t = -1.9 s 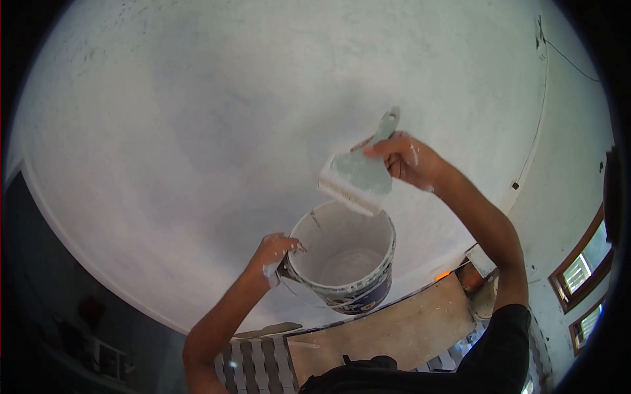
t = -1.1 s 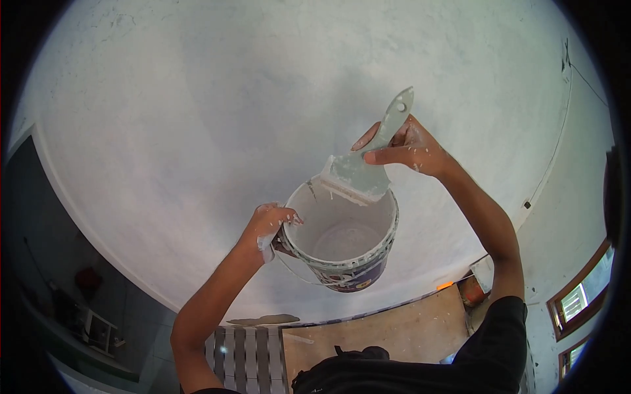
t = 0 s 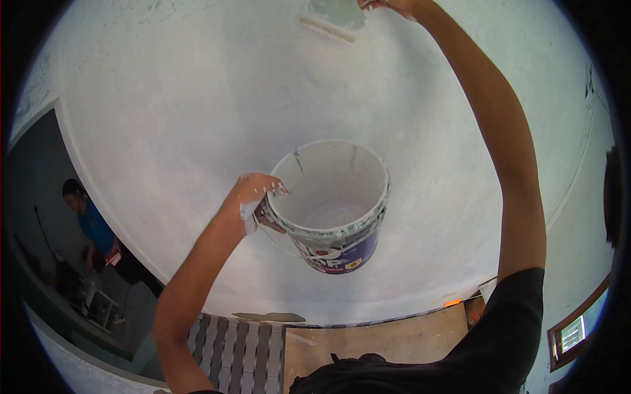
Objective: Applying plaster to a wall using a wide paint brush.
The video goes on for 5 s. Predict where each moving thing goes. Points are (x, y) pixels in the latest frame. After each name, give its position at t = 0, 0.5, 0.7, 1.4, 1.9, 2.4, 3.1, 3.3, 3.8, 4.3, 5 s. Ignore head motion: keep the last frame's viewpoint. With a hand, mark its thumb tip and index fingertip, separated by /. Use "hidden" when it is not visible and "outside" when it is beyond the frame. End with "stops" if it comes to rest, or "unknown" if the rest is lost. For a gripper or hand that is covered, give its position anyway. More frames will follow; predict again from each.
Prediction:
white and blue plaster bucket: (329, 207) (333, 218) (336, 217) (334, 217) (332, 218) (330, 218) (330, 220) stops
wide pale green paint brush: (336, 14) (328, 3) (326, 1) outside outside outside (380, 35) (369, 23) outside (347, 1) (340, 35)
left hand: (283, 186)/(283, 190) (295, 203)/(291, 203) (296, 203)/(293, 202) (297, 205)/(290, 202) (297, 207)/(290, 204) (294, 207)/(290, 204) stops
right hand: outside outside outside outside outside outside (394, 48)/(376, 27) (379, 31)/(365, 17) outside (362, 7)/outside (354, 46)/(339, 30)

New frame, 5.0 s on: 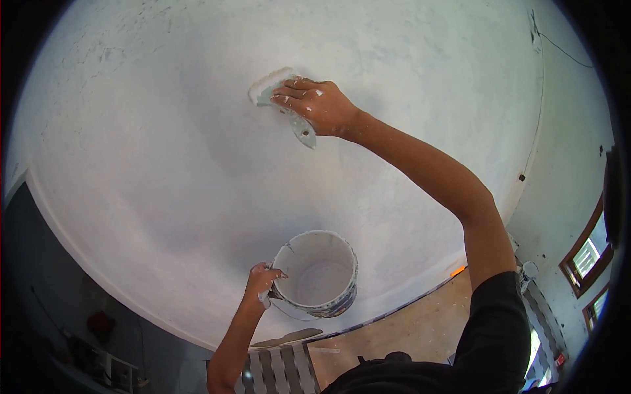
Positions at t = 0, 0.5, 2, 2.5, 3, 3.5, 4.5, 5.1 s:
white and blue plaster bucket: (314, 274) (317, 275) (319, 279) (320, 277) (322, 275) (319, 274) (311, 290) (310, 338)
wide pale green paint brush: (280, 98) outside (292, 34) (289, 49) (300, 19) (350, 114) (384, 242) (359, 319)
left hand: (283, 274)/(280, 270) (284, 276)/(282, 270) (284, 282)/(282, 278) (283, 280)/(281, 276) (285, 279)/(283, 273) (281, 279)/(280, 274) (279, 292)/(268, 288) (275, 347)/(263, 343)
right hand: (297, 107)/(278, 94) (346, 9)/outside (300, 45)/(287, 29) (293, 57)/(284, 48) (285, 1)/outside (352, 128)/(345, 114) (397, 232)/(389, 236) (375, 312)/(365, 318)

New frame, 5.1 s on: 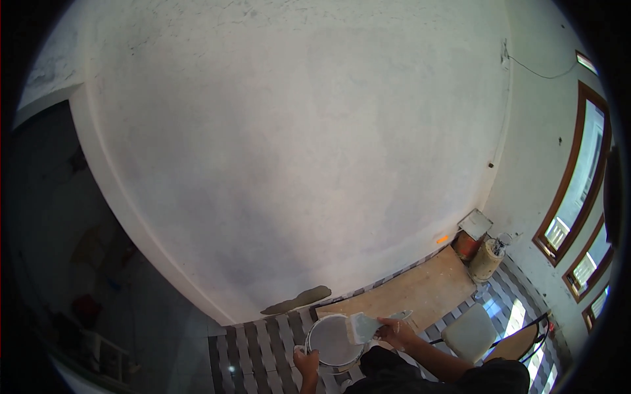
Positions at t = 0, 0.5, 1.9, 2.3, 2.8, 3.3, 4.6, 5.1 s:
white and blue plaster bucket: (336, 341) (325, 352) (369, 363) (376, 376) (374, 388) (366, 372) (370, 291) (399, 226)
wide pale green paint brush: (371, 326) (359, 348) (379, 362) (394, 381) outside (392, 379) (397, 276) (425, 203)
left hand: (314, 353)/(304, 352) (311, 364)/(301, 363) (362, 374)/(357, 371) (358, 387)/(350, 385) outside (346, 384)/(338, 381) (349, 294)/(342, 290) (378, 226)/(374, 225)
right hand: (381, 321)/(374, 324) (373, 340)/(365, 344) (373, 356)/(368, 356) (409, 379)/(404, 378) (411, 392)/(408, 384) (397, 382)/(394, 375) (400, 282)/(395, 277) (427, 209)/(422, 205)

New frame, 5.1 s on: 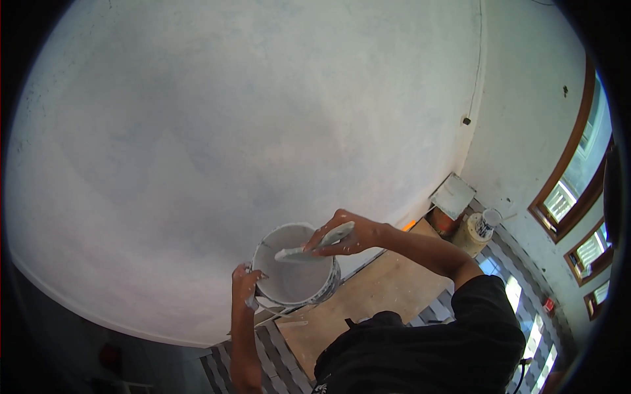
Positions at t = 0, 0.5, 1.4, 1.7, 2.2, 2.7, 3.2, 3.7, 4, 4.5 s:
white and blue plaster bucket: (297, 265) (292, 268) (298, 249) (297, 251) (296, 248) (297, 249) (293, 251) (291, 252) stops
wide pale green paint brush: (313, 247) (289, 210) (213, 31) (223, 0) outside outside outside (296, 57) (311, 108) outside
left hand: (258, 275)/(257, 269) (246, 265)/(246, 262) (255, 245)/(252, 241) (255, 249)/(254, 246) (256, 248)/(253, 245) (256, 250)/(254, 246) (256, 256)/(253, 252) (253, 260)/(250, 254) stops
right hand: (317, 258)/(306, 252) (294, 205)/(284, 190) (219, 7)/(225, 1) outside outside unknown

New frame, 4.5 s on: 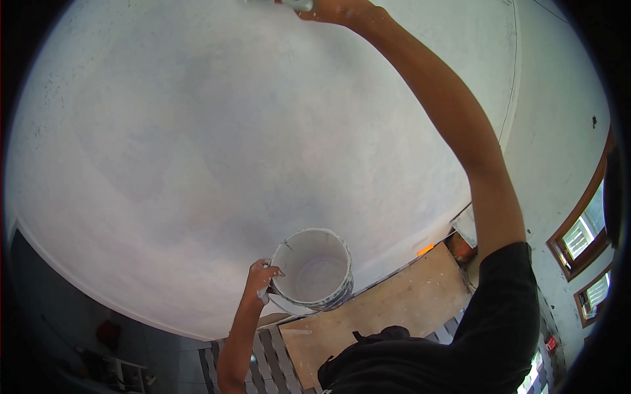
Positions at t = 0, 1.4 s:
wide pale green paint brush: (288, 3) outside
right hand: (305, 16)/(284, 9) outside

